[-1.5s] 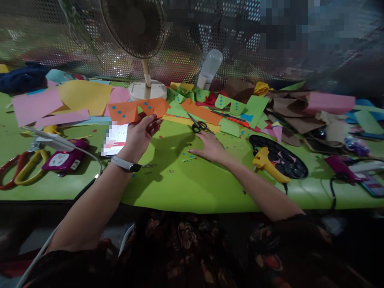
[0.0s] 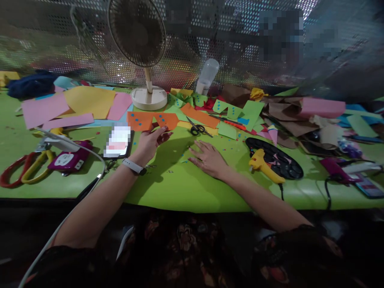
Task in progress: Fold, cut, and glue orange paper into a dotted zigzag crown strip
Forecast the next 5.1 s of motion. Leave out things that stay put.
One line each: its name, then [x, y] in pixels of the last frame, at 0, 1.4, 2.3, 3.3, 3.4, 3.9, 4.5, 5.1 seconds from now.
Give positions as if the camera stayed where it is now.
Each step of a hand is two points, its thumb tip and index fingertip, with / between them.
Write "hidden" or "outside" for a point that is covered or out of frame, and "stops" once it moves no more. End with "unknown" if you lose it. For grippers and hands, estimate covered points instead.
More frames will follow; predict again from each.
orange zigzag paper strip with blue dots: [152, 121] [163, 127] stops
left hand: [167, 128]/[163, 125] [173, 135]/[172, 132] stops
right hand: [189, 160]/[188, 150] [193, 129]/[184, 127] [179, 137]/[175, 128] [179, 139]/[175, 129] stops

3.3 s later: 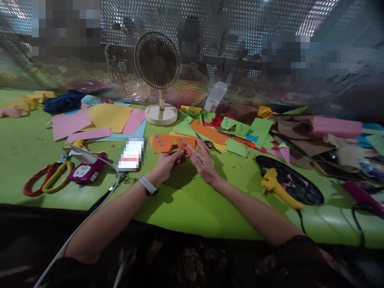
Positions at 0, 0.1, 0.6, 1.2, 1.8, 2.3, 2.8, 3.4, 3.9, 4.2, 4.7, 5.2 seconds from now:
right hand: [190, 155]/[186, 145] [190, 155]/[185, 145] [190, 156]/[185, 146] [189, 157]/[185, 147] [190, 157]/[185, 147] [196, 150]/[193, 143] [194, 151]/[201, 145] [193, 153]/[200, 145] [192, 153]/[198, 146] [191, 154]/[198, 146] stops

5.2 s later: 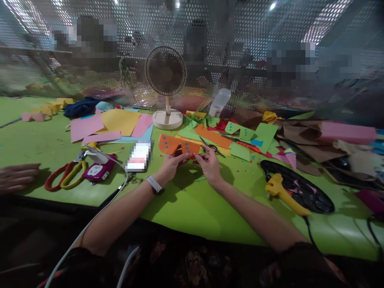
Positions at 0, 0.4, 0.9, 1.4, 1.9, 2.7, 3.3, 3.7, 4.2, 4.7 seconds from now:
orange zigzag paper strip with blue dots: [179, 146] [178, 145] [179, 144] [179, 145] [179, 144] [179, 145] [181, 142] [197, 133] [190, 140] [194, 144]
left hand: [191, 154]/[187, 146] [189, 153]/[185, 146] [189, 153]/[185, 146] [189, 153]/[184, 145] [189, 152]/[184, 145] [190, 153]/[184, 146] [186, 153]/[182, 145] [178, 146]/[177, 143] [169, 136]/[172, 139] [177, 142]/[175, 139]
right hand: [194, 154]/[200, 146] [193, 153]/[199, 145] [193, 153]/[199, 145] [194, 153]/[199, 146] [194, 153]/[199, 146] [194, 153]/[199, 146] [196, 151]/[202, 145] [209, 143]/[215, 137] [206, 146]/[210, 140] [204, 146]/[208, 143]

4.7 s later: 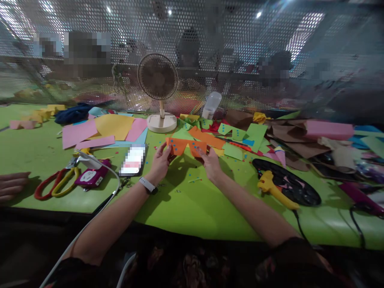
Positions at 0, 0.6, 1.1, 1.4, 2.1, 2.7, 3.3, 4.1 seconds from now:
orange zigzag paper strip with blue dots: [188, 146] [184, 145] [185, 145] [188, 146] [188, 147] [173, 137] [187, 148] [186, 150]
left hand: [172, 145]/[169, 142] [169, 144]/[166, 141] [170, 144]/[167, 142] [172, 145]/[170, 143] [178, 150]/[172, 144] [167, 143]/[159, 140] [176, 148]/[167, 139] [168, 143]/[171, 140]
right hand: [197, 147]/[201, 144] [208, 145]/[206, 146] [199, 146]/[198, 152] [196, 151]/[197, 151] [196, 150]/[199, 151] [203, 148]/[202, 151] [200, 148]/[200, 149] [198, 149]/[197, 150]

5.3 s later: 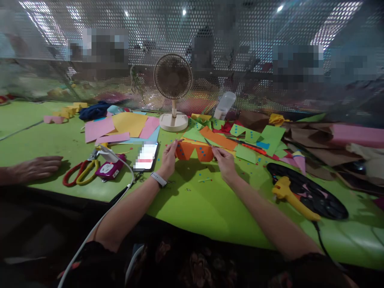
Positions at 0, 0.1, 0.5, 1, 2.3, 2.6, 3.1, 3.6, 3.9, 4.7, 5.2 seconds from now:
orange zigzag paper strip with blue dots: [195, 150] [198, 149] [200, 147] [199, 145] [196, 146] [195, 145] [196, 148] [203, 129] [218, 122] [223, 132] [223, 132]
left hand: [176, 140]/[182, 140] [172, 138]/[180, 138] [188, 149]/[183, 142] [187, 148]/[183, 141] [176, 142]/[175, 141] [176, 142]/[174, 141] [176, 143]/[176, 140] [186, 148]/[188, 146] [187, 148]/[189, 147] stops
right hand: [212, 148]/[210, 149] [216, 146]/[213, 147] [218, 145]/[216, 150] [221, 143]/[215, 149] [217, 146]/[219, 148] [217, 145]/[217, 146] [208, 151]/[210, 151] [214, 132]/[218, 137] [229, 123]/[230, 128] [212, 150]/[210, 146] [213, 157]/[209, 147]

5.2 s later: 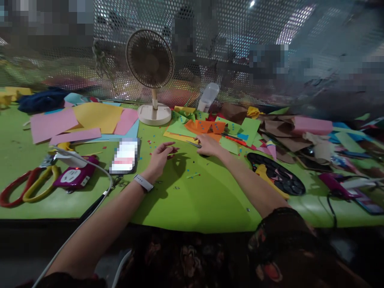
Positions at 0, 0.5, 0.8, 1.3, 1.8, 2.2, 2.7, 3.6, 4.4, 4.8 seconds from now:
small black scissors: [200, 146] [230, 147] [231, 139] stops
large green paper sheet: [179, 128] [179, 128] [179, 128] [179, 128] [180, 128] [183, 125] [187, 120] [194, 141] [206, 145] [192, 168]
plain orange paper strip: [199, 130] [199, 130] [199, 130] [199, 130] [190, 127] [191, 125] [189, 128] [185, 137] [197, 149] [211, 151]
left hand: [175, 146]/[174, 144] [174, 146]/[175, 144] [174, 147]/[175, 144] [174, 147]/[176, 145] [174, 147]/[176, 145] [174, 147]/[176, 145] [174, 147]/[176, 145] [174, 146]/[176, 144] [170, 155]/[176, 150] [164, 184]/[172, 184]
right hand: [199, 151]/[194, 141] [222, 138]/[220, 135] [210, 137]/[206, 133] [197, 136]/[195, 136] [196, 135]/[194, 136] [197, 131]/[197, 133] [195, 120]/[200, 129] [172, 212]/[159, 188] [219, 156]/[229, 142] [220, 171]/[220, 152]

